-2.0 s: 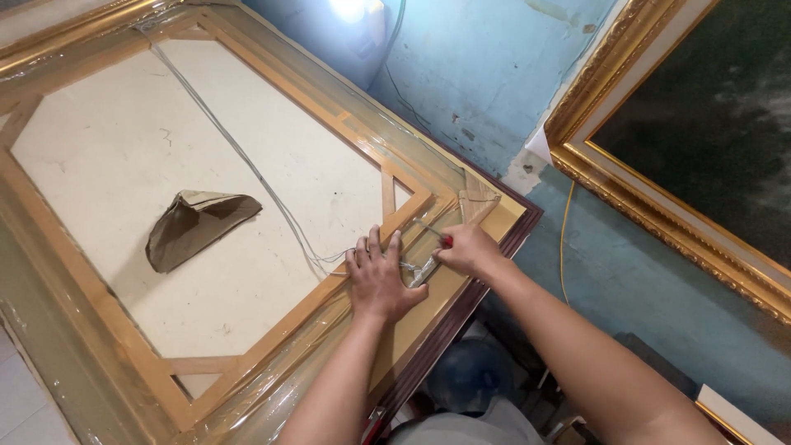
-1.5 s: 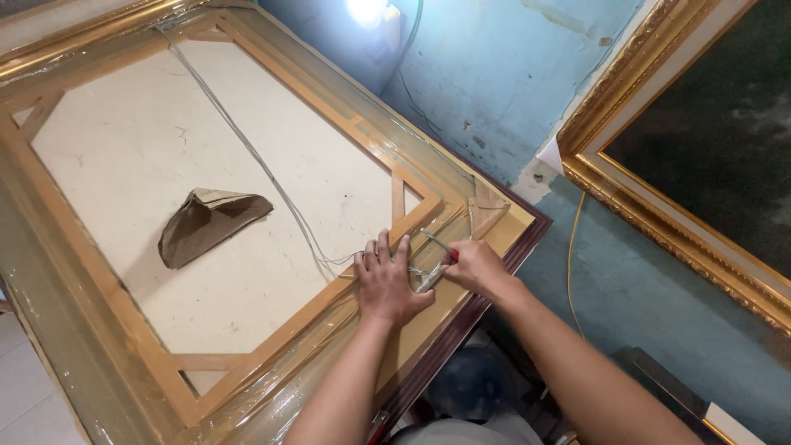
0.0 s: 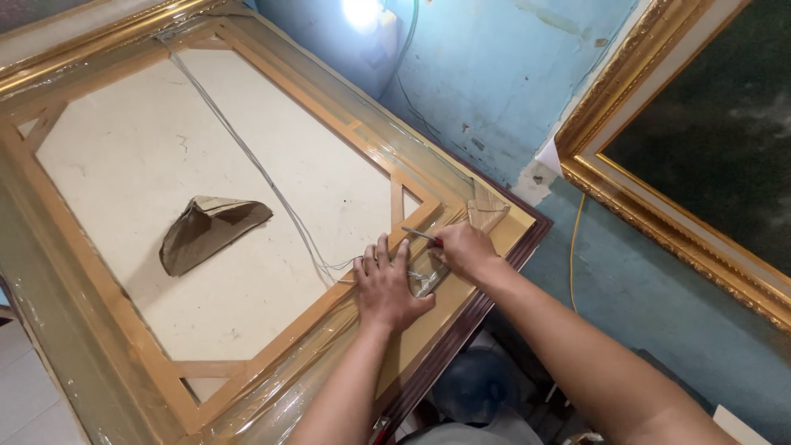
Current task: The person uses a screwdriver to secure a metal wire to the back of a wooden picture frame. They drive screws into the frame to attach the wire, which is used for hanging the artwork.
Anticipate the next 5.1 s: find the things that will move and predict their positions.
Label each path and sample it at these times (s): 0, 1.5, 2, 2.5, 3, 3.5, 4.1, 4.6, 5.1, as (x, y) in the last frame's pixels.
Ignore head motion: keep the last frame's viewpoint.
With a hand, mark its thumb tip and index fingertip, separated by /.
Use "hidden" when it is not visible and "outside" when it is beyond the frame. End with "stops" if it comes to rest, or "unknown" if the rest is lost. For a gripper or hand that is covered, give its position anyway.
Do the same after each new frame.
screwdriver with red grip: (433, 241) outside outside (303, 400) (510, 225) (465, 274) (482, 291) (449, 305) (447, 275)
dark gray screwdriver handle: hidden hidden outside outside (427, 358) (411, 320) (416, 335) (419, 333) (424, 299)
left hand: (435, 302)/(404, 245) outside outside outside (437, 364)/(439, 389) (423, 329)/(416, 316) (428, 343)/(428, 339) (423, 323)/(437, 360) (425, 307)/(429, 297)
right hand: (434, 253)/(435, 250) outside outside (294, 405)/(284, 416) (511, 205)/(495, 206) (469, 281)/(450, 273) (496, 292)/(469, 291) (464, 304)/(415, 267) (463, 294)/(461, 242)

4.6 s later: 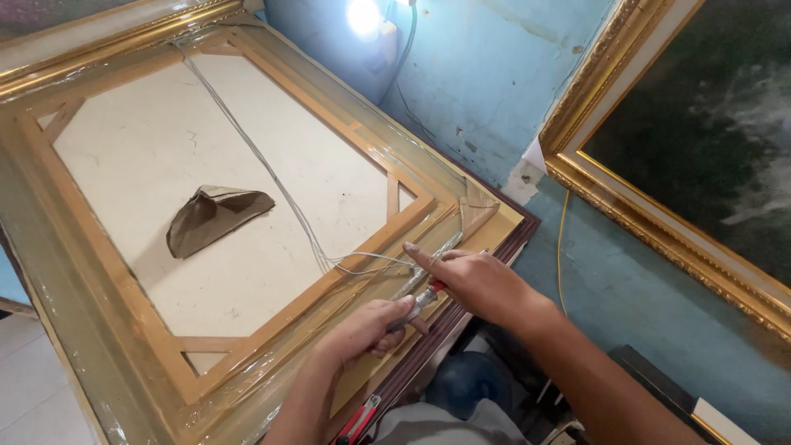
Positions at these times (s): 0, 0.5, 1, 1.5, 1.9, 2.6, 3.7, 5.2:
screwdriver with red grip: (438, 284) (436, 257) (465, 248) (459, 287) (456, 285) (442, 265) (428, 260) (428, 262)
dark gray screwdriver handle: (409, 310) (415, 280) (477, 267) (486, 295) (482, 287) (456, 253) hidden hidden
left hand: (413, 298)/(425, 334) (415, 286)/(420, 279) (416, 294)/(410, 278) (423, 299)/(424, 295) (424, 301)/(430, 298) (426, 307)/(429, 294) (424, 305)/(427, 294) (427, 311)/(426, 293)
right hand: (452, 285)/(407, 247) (451, 275)/(450, 225) (465, 273)/(465, 250) (485, 306)/(477, 289) (479, 295)/(473, 281) (448, 268)/(441, 248) (425, 262)/(431, 248) (433, 216)/(446, 247)

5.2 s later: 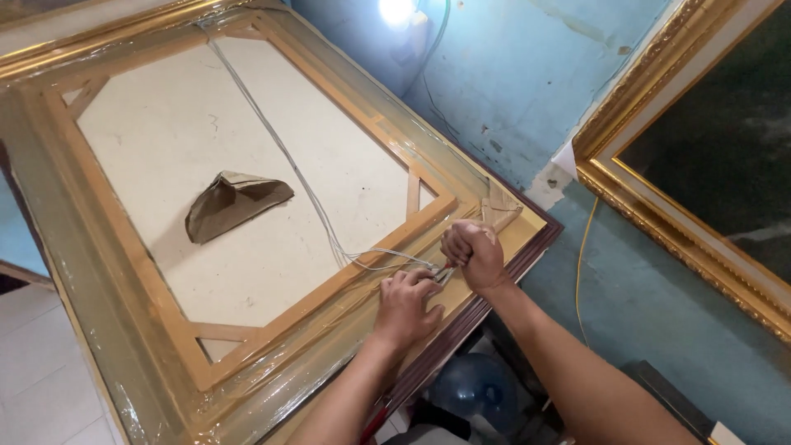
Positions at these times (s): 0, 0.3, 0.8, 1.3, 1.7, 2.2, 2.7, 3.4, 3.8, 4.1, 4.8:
screwdriver with red grip: (449, 263) (441, 259) (446, 264) (444, 263) (438, 262) (434, 256) (441, 258) (444, 257) (443, 263) (442, 251) (437, 252)
dark gray screwdriver handle: hidden hidden hidden (452, 242) (441, 247) (435, 232) (449, 236) (451, 238) (451, 241) (447, 231) (443, 230)
left hand: (441, 311)/(441, 293) (441, 311)/(440, 294) (437, 316)/(440, 295) (440, 317)/(439, 295) (440, 317)/(437, 294) (433, 323)/(438, 295) (443, 329)/(440, 295) (441, 333)/(442, 293) (440, 334)/(440, 291) (440, 333)/(441, 289) (436, 326)/(437, 289)
right hand: (457, 216)/(468, 249) (436, 220)/(437, 230) (457, 226)/(449, 252) (450, 210)/(448, 228) (444, 212)/(433, 235) (439, 198)/(432, 207) (447, 208)/(445, 220) (448, 208)/(446, 217) (447, 215)/(452, 231) (457, 203)/(444, 212) (453, 201)/(432, 218)

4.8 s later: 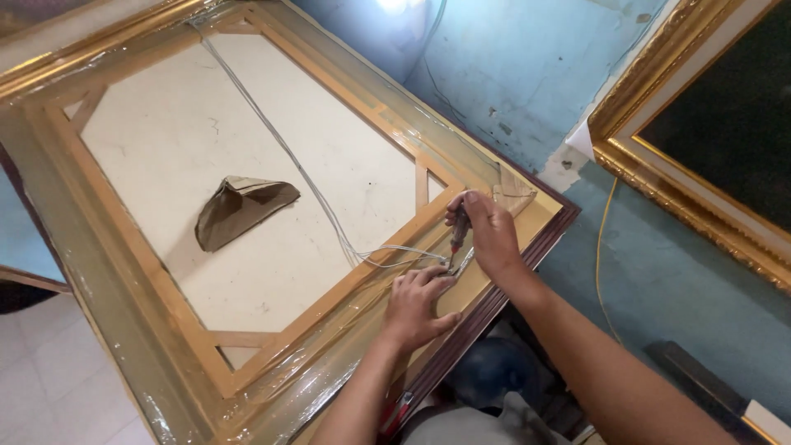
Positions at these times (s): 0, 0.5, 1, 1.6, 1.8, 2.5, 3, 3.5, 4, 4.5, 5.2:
right hand: (469, 193)/(448, 211) (440, 245)/(452, 235) (444, 260)/(440, 250) (441, 260)/(451, 244) (460, 257)/(454, 241) (448, 254)/(453, 247) (428, 225)/(468, 250) (456, 258)/(455, 249) (445, 233)/(472, 242) (456, 258)/(432, 244) (442, 218)/(431, 213)

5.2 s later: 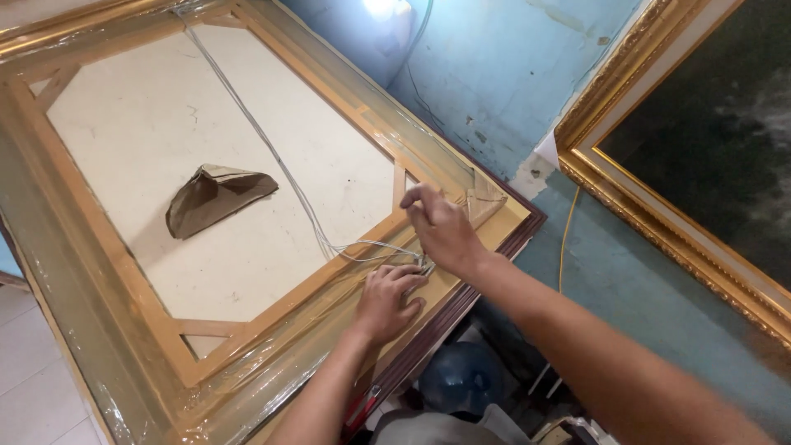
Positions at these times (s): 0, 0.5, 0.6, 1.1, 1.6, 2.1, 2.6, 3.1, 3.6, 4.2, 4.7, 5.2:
screwdriver with red grip: (424, 242) (426, 226) (437, 231) (428, 245) (430, 244) (427, 242) (425, 244) (432, 245) (410, 236) (420, 244) (422, 242) (427, 244)
dark gray screwdriver handle: hidden (427, 210) (443, 212) (439, 221) (440, 224) (435, 218) (432, 219) (444, 217) (409, 224) (420, 223) (423, 219) (431, 222)
right hand: (416, 211)/(406, 206) (401, 205)/(415, 208) (423, 206)/(428, 216) (421, 212)/(428, 220) (433, 202)/(431, 212) (427, 193)/(424, 197) (432, 189)/(420, 206) (439, 197)/(443, 220) (402, 208)/(402, 237) (427, 196)/(415, 204) (428, 190)/(419, 188) (425, 192)/(423, 202)

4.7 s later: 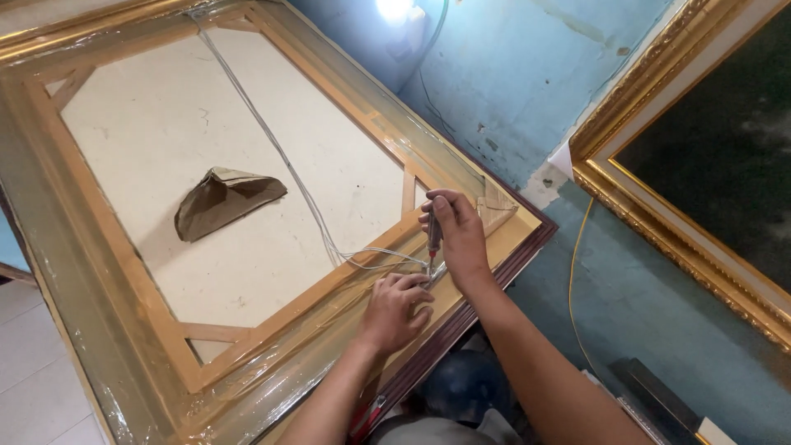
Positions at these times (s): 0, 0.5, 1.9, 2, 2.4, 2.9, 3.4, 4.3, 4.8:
screwdriver with red grip: (433, 251) (437, 253) (451, 246) (448, 252) (440, 255) (433, 264) (444, 266) (448, 261) (452, 262)
dark gray screwdriver handle: (434, 227) (441, 231) (460, 232) (457, 237) hidden hidden hidden hidden (458, 246)
right hand: (440, 198)/(430, 196) (436, 200)/(434, 210) (455, 215)/(445, 211) (448, 224)/(441, 217) (435, 257)/(456, 242) (430, 268)/(429, 250) (439, 273)/(454, 260) (445, 268)/(452, 254) (454, 264)/(451, 252)

